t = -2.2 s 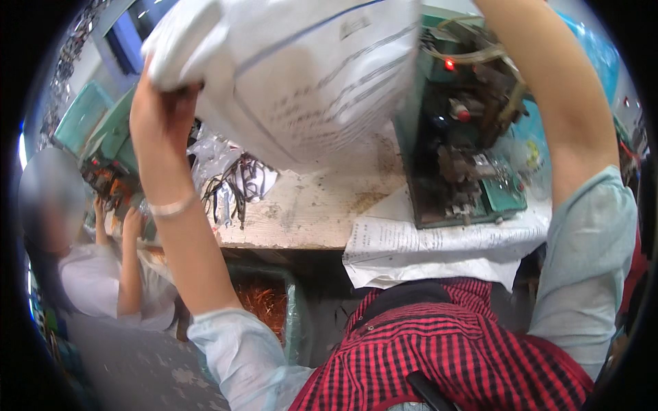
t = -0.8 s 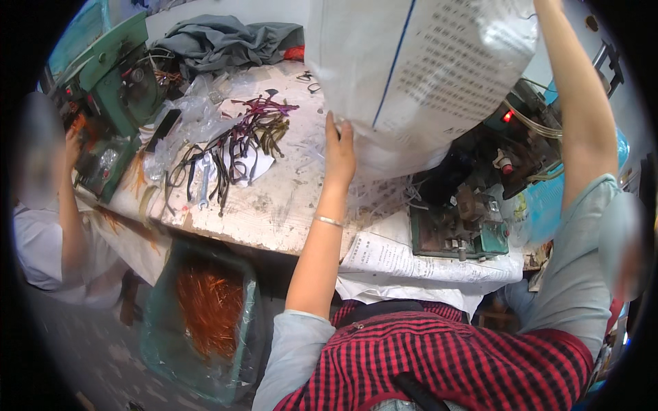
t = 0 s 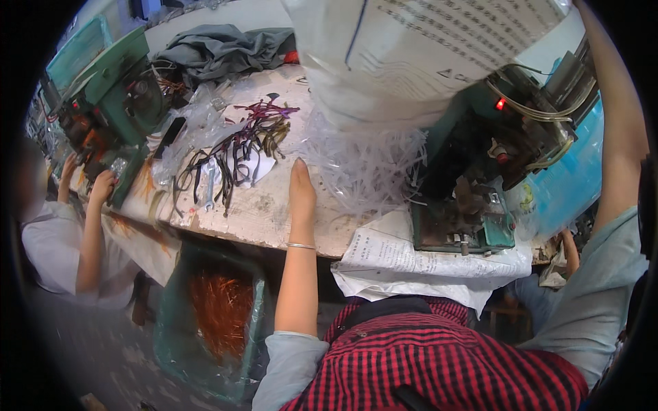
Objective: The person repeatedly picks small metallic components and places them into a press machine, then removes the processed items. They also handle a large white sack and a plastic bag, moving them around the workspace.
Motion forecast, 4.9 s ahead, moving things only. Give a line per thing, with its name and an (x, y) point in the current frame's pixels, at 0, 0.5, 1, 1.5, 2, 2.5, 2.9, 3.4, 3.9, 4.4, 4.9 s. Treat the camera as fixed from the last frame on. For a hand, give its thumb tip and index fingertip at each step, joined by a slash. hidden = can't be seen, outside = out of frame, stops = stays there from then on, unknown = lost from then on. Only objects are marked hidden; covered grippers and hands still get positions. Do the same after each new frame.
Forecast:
large white printed sack: (411, 46) (378, 14) hidden (639, 271) (572, 321) (521, 324) (490, 343) (489, 313) (481, 303) (456, 308) (469, 305)

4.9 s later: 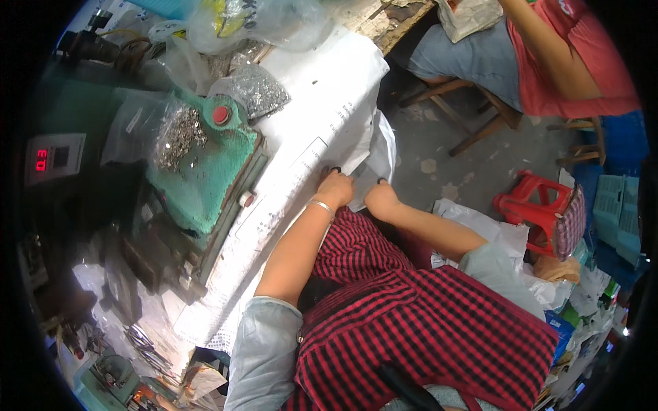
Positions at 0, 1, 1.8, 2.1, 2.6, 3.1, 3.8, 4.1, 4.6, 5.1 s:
large white printed sack: (376, 159) (397, 147) (362, 214) stops
small clear plastic bag: (149, 130) (149, 130) (184, 109) (173, 139) (145, 137) (135, 102) (183, 297) (177, 284) (116, 85) hidden
left hand: (351, 191)/(347, 187) (363, 221)/(365, 209) (222, 310)/(217, 306) (277, 306)/(265, 295) (249, 303)/(245, 296) (237, 310)/(206, 286) (205, 301)/(195, 290) (216, 294)/(174, 261) (209, 307)/(221, 274) (199, 307)/(204, 292)
right hand: (370, 206)/(371, 205) (362, 204)/(361, 200) (176, 89)/(175, 57) (194, 108)/(186, 96) (183, 98)/(171, 85) (193, 70)/(187, 71) (205, 311)/(186, 293) (223, 309)/(203, 300) (133, 62)/(142, 43) outside

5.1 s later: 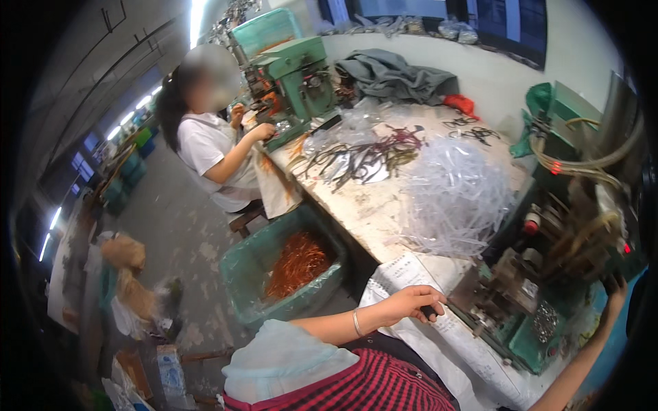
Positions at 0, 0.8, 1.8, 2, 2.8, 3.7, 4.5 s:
translucent plastic strip: hidden hidden hidden (466, 249) (512, 330) (519, 321) (519, 321)
left hand: (437, 297)/(444, 302) (416, 261)/(421, 259) (452, 234)/(447, 230) (455, 234)/(453, 236) (517, 311)/(521, 310) (461, 216)/(464, 205) (461, 228)/(462, 232)
right hand: (616, 274)/(616, 268) (622, 318)/(624, 309) (530, 340)/(534, 338) (530, 340)/(532, 341) (566, 330)/(568, 326) (541, 337)/(544, 333) (539, 288)/(555, 274)

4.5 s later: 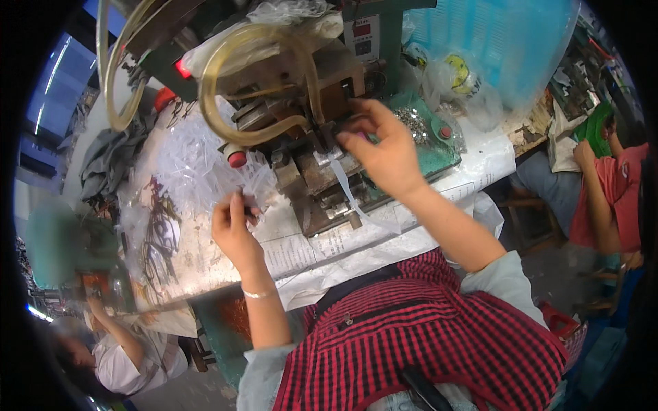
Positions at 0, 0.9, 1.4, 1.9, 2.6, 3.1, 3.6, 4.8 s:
translucent plastic strip: hidden hidden hidden hidden hidden (243, 175) (358, 206) (354, 203)
left hand: (235, 195)/(242, 194) (354, 188)/(357, 187) (356, 192)/(358, 190) (208, 257)/(204, 251) (221, 197)/(227, 195) (209, 184)/(212, 182) (357, 200)/(359, 197) (251, 190)/(247, 190)
right hand: (343, 138)/(343, 108) (407, 151)/(396, 138) (414, 158)/(418, 154) (425, 139)/(423, 131) (411, 151)/(404, 140) (332, 149)/(341, 112) (410, 155)/(406, 145) (397, 137)/(395, 130)

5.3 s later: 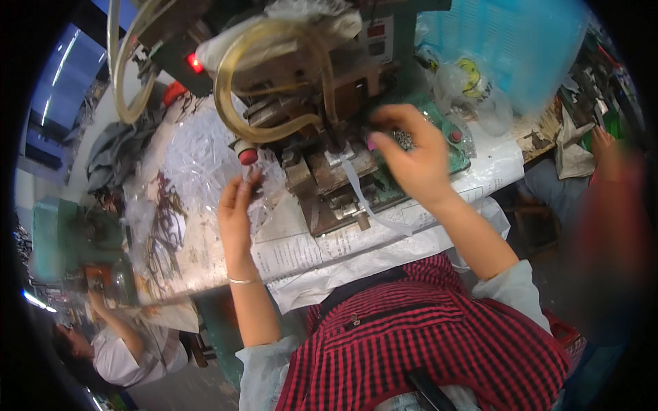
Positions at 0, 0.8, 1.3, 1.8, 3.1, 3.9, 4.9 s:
translucent plastic strip: hidden (369, 211) (374, 215) (390, 194) hidden hidden hidden
translucent plastic strip: hidden hidden hidden hidden (257, 192) (389, 192) (381, 193)
left hand: (245, 182)/(248, 171) (367, 193)/(369, 189) (365, 198)/(366, 193) (247, 193)/(255, 180) (273, 177)/(268, 176) (369, 203)/(374, 189) (235, 220)/(232, 218)
right hand: (375, 136)/(377, 116) (383, 142)/(380, 99) (429, 161)/(433, 157) (420, 142)/(416, 134) (354, 181)/(353, 119) (429, 154)/(433, 148) (446, 177)/(447, 169)

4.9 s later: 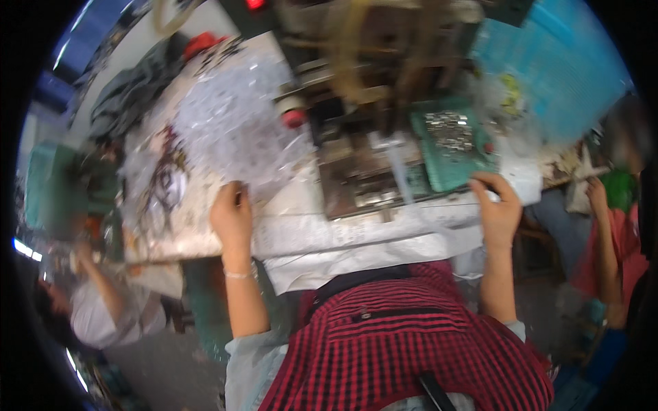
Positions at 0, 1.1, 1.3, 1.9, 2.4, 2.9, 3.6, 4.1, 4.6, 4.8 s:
translucent plastic strip: hidden (196, 172) (234, 115) (404, 200) (404, 191) (404, 191) (404, 191) hidden hidden hidden
translucent plastic strip: hidden hidden hidden hidden hidden hidden hidden (385, 181) (398, 202) (406, 192)
left hand: (242, 189)/(238, 187) (245, 146)/(246, 131) (261, 101)/(261, 90) (397, 180)/(403, 173) (381, 234)/(385, 219) (279, 155)/(275, 152) (273, 159)/(274, 164) (390, 187)/(393, 183) (398, 182)/(409, 177) (386, 224)/(391, 209)
right hand: (473, 184)/(475, 176) (384, 132)/(401, 104) (384, 132)/(397, 101) (488, 127)/(487, 116) (463, 162)/(466, 158) (455, 144)/(453, 137) (395, 130)/(406, 101) (398, 156)/(402, 100) (454, 166)/(455, 158) (456, 162)/(458, 158)

